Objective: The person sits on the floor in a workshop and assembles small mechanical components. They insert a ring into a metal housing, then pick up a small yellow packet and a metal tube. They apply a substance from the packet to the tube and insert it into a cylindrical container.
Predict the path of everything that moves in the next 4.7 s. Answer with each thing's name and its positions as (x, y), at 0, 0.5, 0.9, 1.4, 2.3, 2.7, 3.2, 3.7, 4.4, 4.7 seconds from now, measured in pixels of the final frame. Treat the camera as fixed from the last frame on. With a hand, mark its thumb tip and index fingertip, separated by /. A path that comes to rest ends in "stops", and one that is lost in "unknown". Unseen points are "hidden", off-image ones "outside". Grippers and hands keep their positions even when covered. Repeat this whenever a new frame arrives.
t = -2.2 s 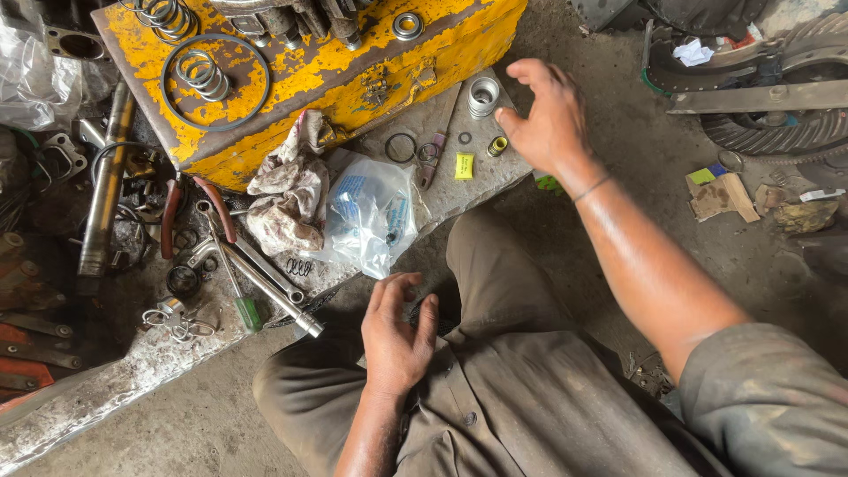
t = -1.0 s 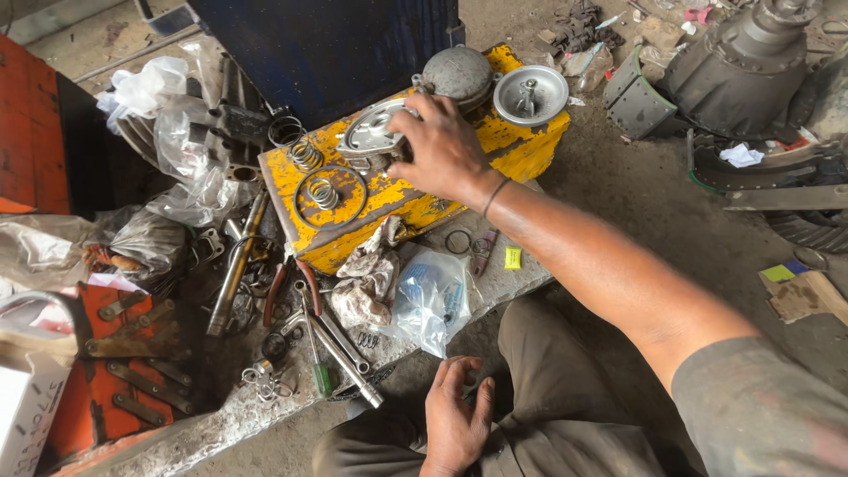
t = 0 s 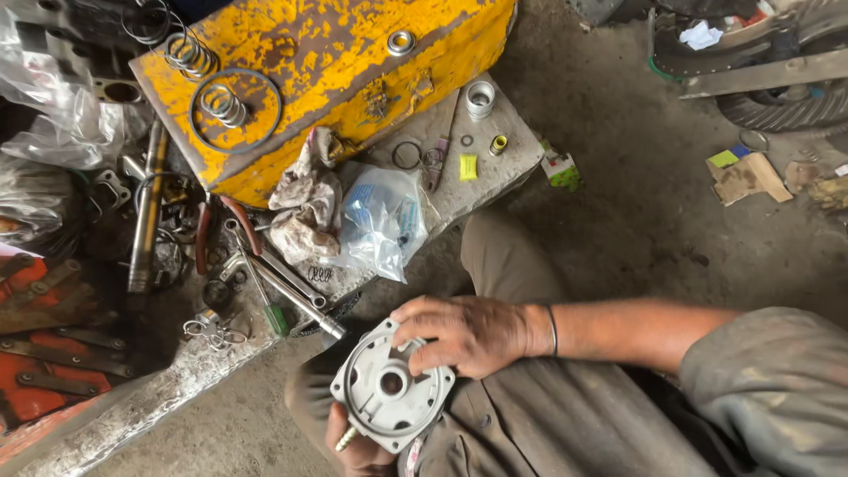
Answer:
square metal valve housing: (392, 383) (414, 370) (418, 364) (419, 353) (419, 345) (420, 345) (418, 348) (419, 347) (424, 352) (425, 350)
small dark sealing ring: (433, 158) (419, 159) (412, 159) (359, 373) (338, 377) (344, 376) (338, 387) (337, 390) hidden hidden
left hand: (332, 403)/(371, 358) (353, 405)/(390, 351) (356, 405)/(389, 348) (362, 396)/(387, 339) (354, 378)/(389, 336) (356, 380)/(390, 336) (355, 388)/(390, 336) (352, 388)/(387, 337) (352, 395)/(389, 343) (355, 392)/(390, 343)
right hand: (432, 366)/(415, 367) (429, 155)/(429, 140) (421, 168)/(426, 156) (416, 351)/(423, 339) (413, 343)/(407, 341) (427, 348)/(411, 348) (422, 360)/(410, 355) (418, 343)/(401, 344) (419, 361)/(406, 360) (426, 363)/(407, 366)

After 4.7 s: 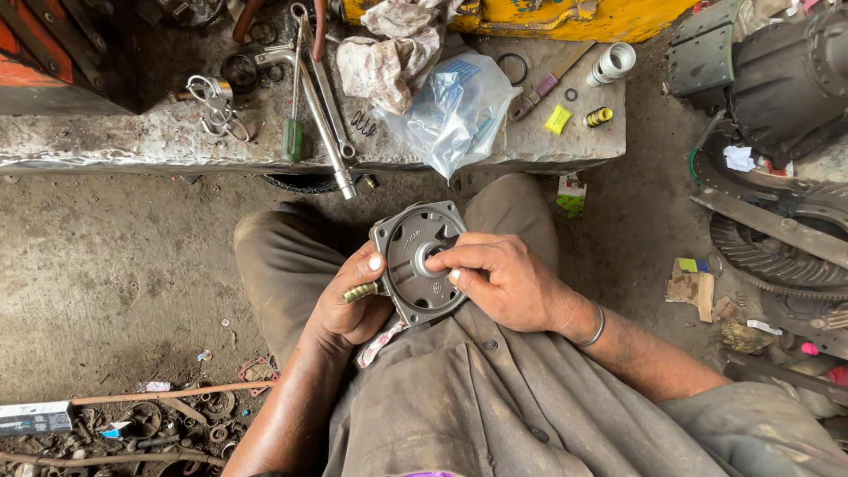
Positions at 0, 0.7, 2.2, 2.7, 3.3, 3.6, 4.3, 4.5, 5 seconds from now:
left hand: (378, 257)/(419, 234) (361, 250)/(399, 232) (380, 260)/(414, 235) (383, 258)/(417, 236) (388, 256)/(415, 233) (386, 255)/(419, 235) (386, 256)/(411, 233) stops
right hand: (456, 273)/(434, 264) (552, 106)/(551, 98) (448, 258)/(446, 250) (454, 271)/(445, 253) (453, 264)/(448, 251) (451, 262)/(451, 251) (452, 257)/(445, 250) (449, 261)/(449, 251) (447, 254)/(453, 250)

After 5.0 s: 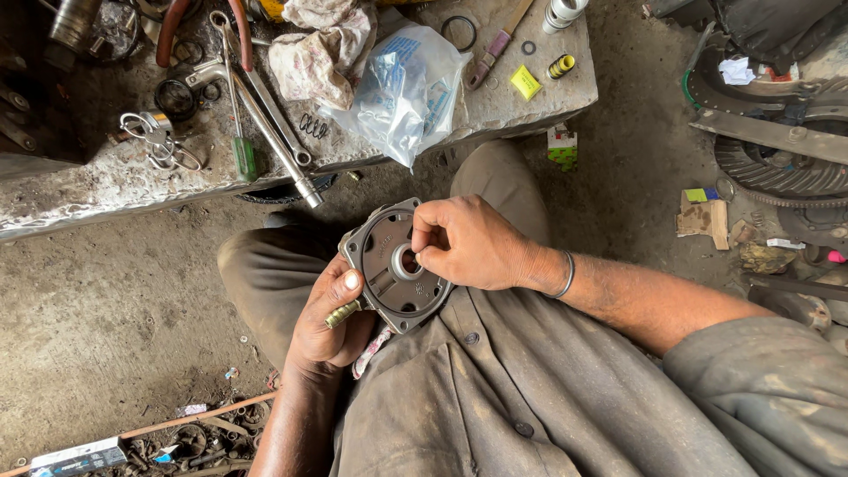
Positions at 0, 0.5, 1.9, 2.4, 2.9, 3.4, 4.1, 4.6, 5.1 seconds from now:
square metal valve housing: (401, 264) (401, 262) (405, 262) (405, 261) (408, 261) (405, 263) (394, 258) (379, 259) (346, 253)
left hand: (353, 277)/(385, 242) (354, 276)/(385, 244) (360, 281)/(393, 242) (360, 272)/(393, 241) (360, 272)/(393, 237) (391, 280)/(389, 232) (357, 268)/(376, 232) (336, 259)/(358, 230) (285, 284)/(306, 229)
right hand: (423, 253)/(428, 248) (421, 249)/(427, 247) (430, 249)/(429, 243) (425, 249)/(429, 244) (432, 253)/(426, 247) (431, 250)/(433, 237) (418, 277)/(410, 259) (424, 256)/(402, 249) (457, 185)/(435, 161)

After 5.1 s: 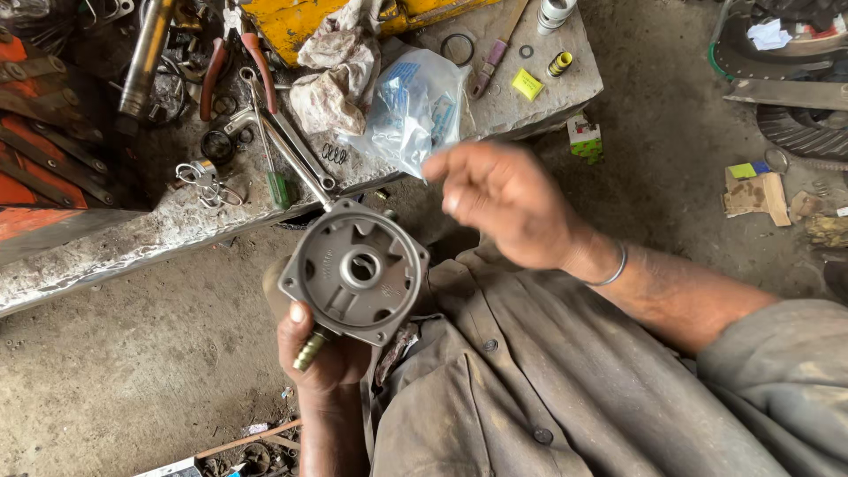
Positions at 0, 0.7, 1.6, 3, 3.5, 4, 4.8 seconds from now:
square metal valve housing: (356, 272) (379, 271) (398, 279) (358, 317) (370, 305) (435, 169) outside
left hand: (301, 304)/(320, 252) (339, 285)/(347, 254) (338, 265)/(378, 240) (369, 292)/(406, 270) (382, 299)/(402, 271) (397, 234)/(456, 223) (449, 238)/(441, 225)
right hand: (450, 199)/(427, 179) (435, 262)/(419, 243) (433, 242)/(431, 213) (423, 313)/(400, 283) (394, 362)/(391, 257) (450, 178)/(471, 119) (505, 57)/(503, 57)

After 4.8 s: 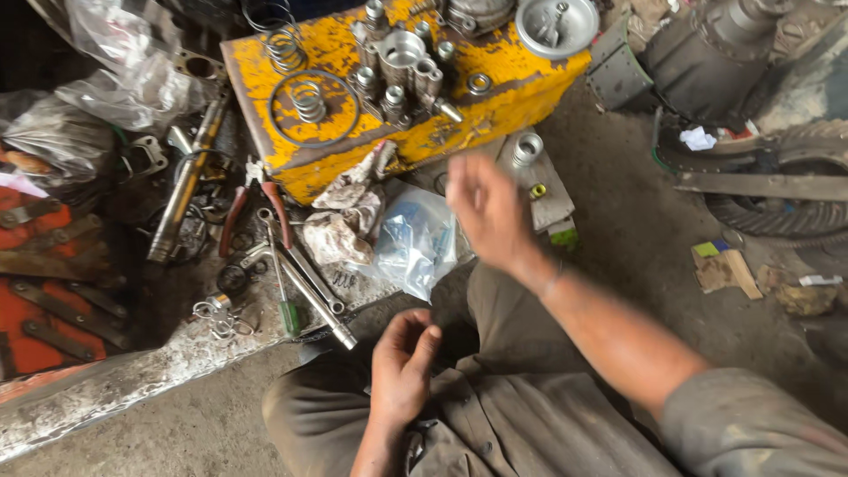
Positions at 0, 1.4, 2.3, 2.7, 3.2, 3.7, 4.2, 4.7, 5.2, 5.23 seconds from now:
clear plastic bag with blue print: (413, 241) (413, 241) (398, 221) (399, 229) (417, 230) (413, 232) (413, 232) (413, 232) (401, 230) (400, 228)
left hand: (436, 329)/(429, 317) (407, 263)/(385, 238) (376, 239)/(368, 214) (366, 237)/(360, 215) (395, 250)/(388, 227) (413, 265)/(399, 240) (424, 279)/(400, 253) (352, 316)/(322, 293) (407, 303)/(361, 267) (411, 302)/(364, 263)
right hand: (453, 183)/(453, 181) (485, 172)/(487, 172) (428, 246)/(427, 241) (428, 257)/(435, 250) (441, 260)/(442, 248) (468, 240)/(466, 223) (538, 137)/(547, 120) (529, 189)/(530, 182) (409, 251)/(410, 235) (410, 251)/(409, 232)

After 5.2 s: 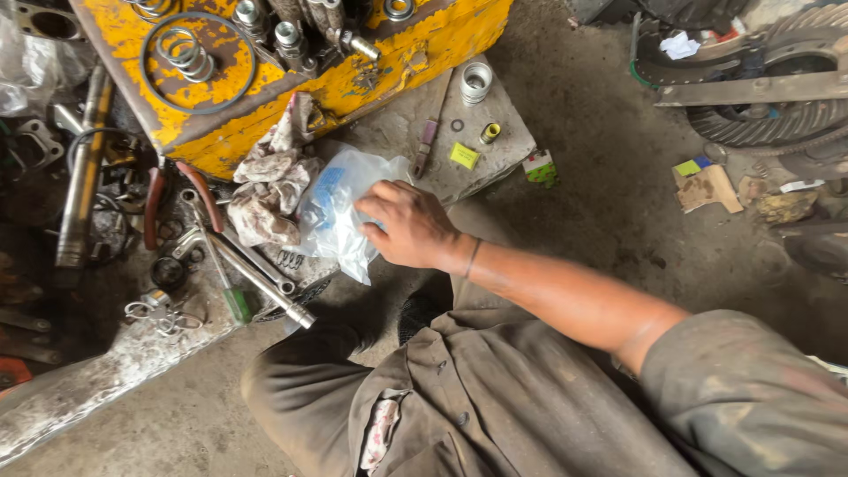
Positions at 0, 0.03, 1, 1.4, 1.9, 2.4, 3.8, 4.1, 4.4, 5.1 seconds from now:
clear plastic bag with blue print: (347, 205) (346, 204) (347, 203) (301, 190) (369, 186) (385, 192) stops
small yellow packet: (464, 155) (464, 155) (464, 155) (464, 155) (464, 155) (464, 155) (464, 155) (464, 155) (476, 154) (472, 210)
left hand: (324, 332)/(251, 300) (328, 330)/(254, 296) (294, 227)/(291, 210) (237, 231)/(234, 216) (330, 222)/(333, 219) (359, 213)/(360, 207) (406, 285)/(419, 286) (404, 277)/(410, 288) (432, 221)/(428, 223) (436, 209)/(425, 215)
right hand: (362, 227)/(360, 209) (362, 227)/(358, 205) (425, 214)/(418, 201) (423, 254)/(417, 247) (439, 171)/(442, 164) (437, 170)/(443, 156) (411, 283)/(412, 279) (422, 259)/(418, 254) (472, 168)/(480, 138) (456, 224)/(458, 214)

